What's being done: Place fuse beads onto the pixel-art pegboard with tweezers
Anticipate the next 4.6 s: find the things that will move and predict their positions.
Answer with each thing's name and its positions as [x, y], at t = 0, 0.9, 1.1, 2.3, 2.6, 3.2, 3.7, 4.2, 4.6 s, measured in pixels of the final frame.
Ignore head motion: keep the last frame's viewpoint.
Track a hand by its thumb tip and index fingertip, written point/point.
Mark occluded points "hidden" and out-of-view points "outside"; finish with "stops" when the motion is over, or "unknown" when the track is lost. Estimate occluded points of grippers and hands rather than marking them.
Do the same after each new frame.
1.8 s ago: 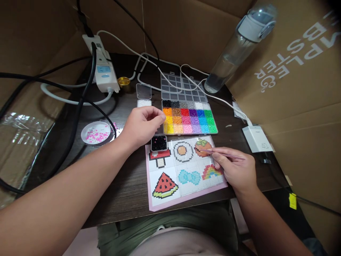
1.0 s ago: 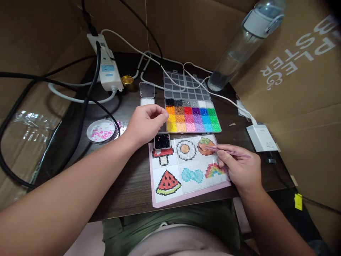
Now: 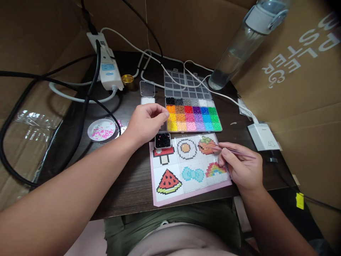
right hand: [222, 150]/[220, 144] [217, 149]/[213, 145] stops

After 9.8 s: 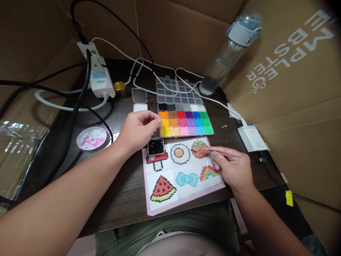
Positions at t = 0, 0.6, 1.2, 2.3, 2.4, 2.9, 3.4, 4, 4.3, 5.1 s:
pink tweezers: [220, 153] [223, 153] [237, 153] [184, 156] [185, 156] [184, 157] [183, 156] [183, 156] [184, 156] [212, 161]
right hand: [211, 152]/[206, 149] [213, 151]/[208, 148] [232, 150]/[226, 147] [173, 155]/[166, 152] [173, 155]/[167, 151] [173, 155]/[167, 152] [171, 154]/[166, 151] [171, 154]/[165, 151] [172, 154]/[166, 151] [198, 157]/[195, 150]

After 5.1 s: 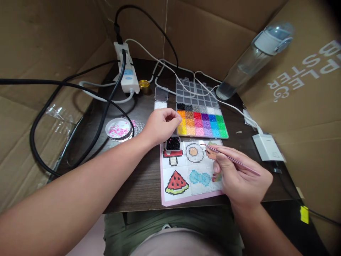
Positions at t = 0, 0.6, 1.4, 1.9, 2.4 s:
pink tweezers: [232, 160] [241, 162] [235, 160] [236, 161] [238, 159]
right hand: [216, 155]/[215, 147] [228, 156]/[225, 152] [224, 157]/[221, 153] [225, 156]/[222, 153] [227, 156]/[223, 152]

